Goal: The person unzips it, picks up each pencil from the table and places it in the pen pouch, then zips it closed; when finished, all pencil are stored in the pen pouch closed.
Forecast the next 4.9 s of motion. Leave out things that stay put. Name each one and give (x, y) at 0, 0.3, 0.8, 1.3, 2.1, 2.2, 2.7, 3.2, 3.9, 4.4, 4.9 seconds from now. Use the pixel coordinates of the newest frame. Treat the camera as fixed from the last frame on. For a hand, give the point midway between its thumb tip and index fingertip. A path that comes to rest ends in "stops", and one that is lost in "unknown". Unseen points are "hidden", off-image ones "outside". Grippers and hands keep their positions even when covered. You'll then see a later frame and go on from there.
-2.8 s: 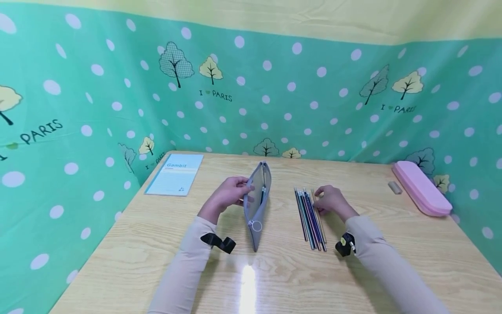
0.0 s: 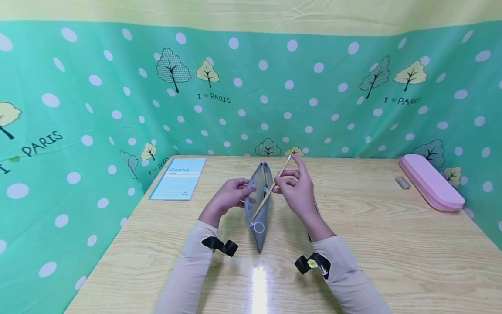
blue striped pencil: hidden hidden hidden hidden (321, 219) (320, 220) (324, 221) (320, 209) (325, 198) (324, 193) (323, 194)
right hand: (281, 166) (273, 172) (273, 172) (296, 177) (315, 204) (316, 204) (321, 199) (326, 183) (335, 171) stops

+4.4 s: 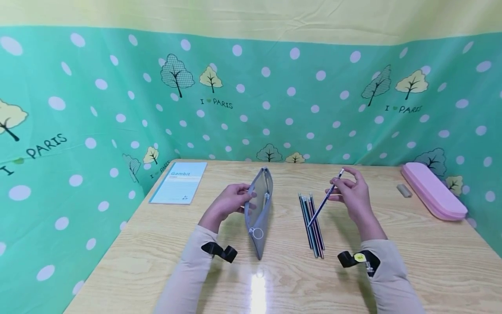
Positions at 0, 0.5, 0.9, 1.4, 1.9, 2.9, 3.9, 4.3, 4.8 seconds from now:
blue striped pencil: (325, 199) (324, 199) (314, 202) (298, 199) (279, 191) (270, 193) hidden hidden hidden
right hand: (339, 173) (337, 173) (329, 177) (312, 174) (297, 166) (272, 175) (307, 192) (312, 204) (312, 208)

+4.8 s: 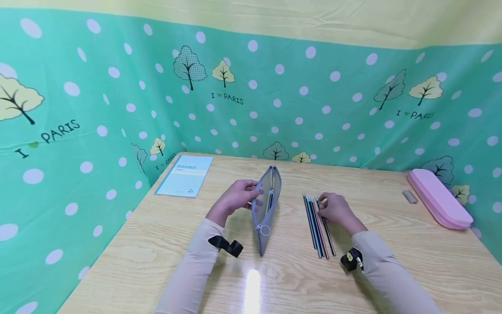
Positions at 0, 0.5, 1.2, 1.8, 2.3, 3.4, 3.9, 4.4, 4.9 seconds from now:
dark blue striped pencil: (326, 227) (327, 219) (324, 210) (309, 204) (306, 202) (299, 192) (302, 188) (288, 186) (277, 193)
right hand: (318, 209) (323, 199) (325, 188) (313, 183) (311, 181) (306, 172) (309, 171) (298, 170) (280, 178)

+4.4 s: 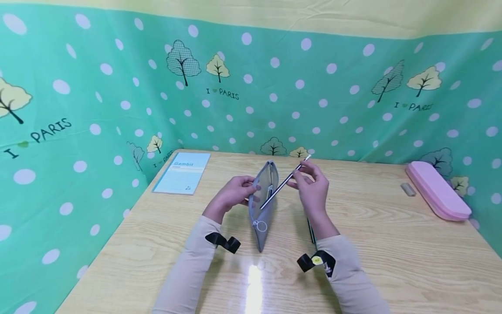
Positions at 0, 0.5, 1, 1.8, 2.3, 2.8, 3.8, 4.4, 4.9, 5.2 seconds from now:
dark blue striped pencil: (285, 182) (273, 189) (269, 189) hidden hidden hidden hidden hidden hidden hidden
red pencil: (317, 223) (317, 223) (317, 223) (317, 223) (317, 223) (317, 223) (319, 225) (325, 216) (327, 207) (332, 204)
right hand: (295, 166) (277, 174) (269, 180) (274, 177) (315, 164) (307, 194) (312, 210) (317, 195) (323, 184) (328, 182)

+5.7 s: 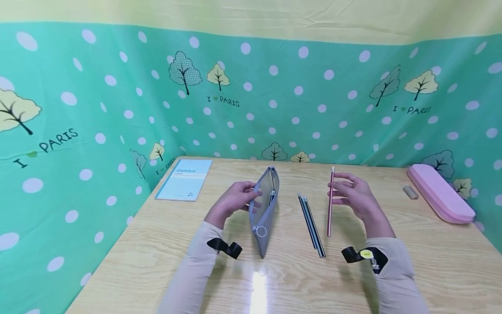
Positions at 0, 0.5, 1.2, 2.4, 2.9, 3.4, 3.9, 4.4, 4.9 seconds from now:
red pencil: (331, 201) (320, 195) (293, 191) (276, 192) (275, 191) (274, 196) (274, 202) stops
right hand: (331, 181) (324, 174) (299, 170) (280, 175) (274, 181) (272, 186) (275, 183) (313, 184) (308, 209)

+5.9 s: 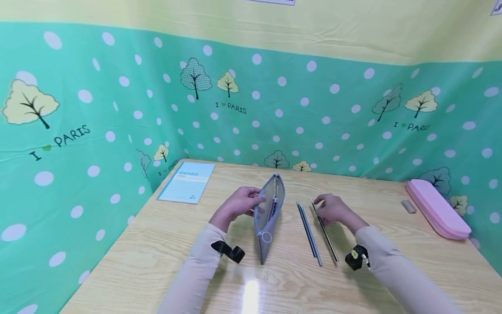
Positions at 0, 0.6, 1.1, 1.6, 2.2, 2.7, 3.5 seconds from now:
black pencil: (324, 229) (324, 210) (324, 207) (316, 197) (308, 189) (298, 192) (290, 195)
right hand: (315, 210) (325, 187) (328, 182) (327, 175) (318, 172) (309, 175) (292, 182)

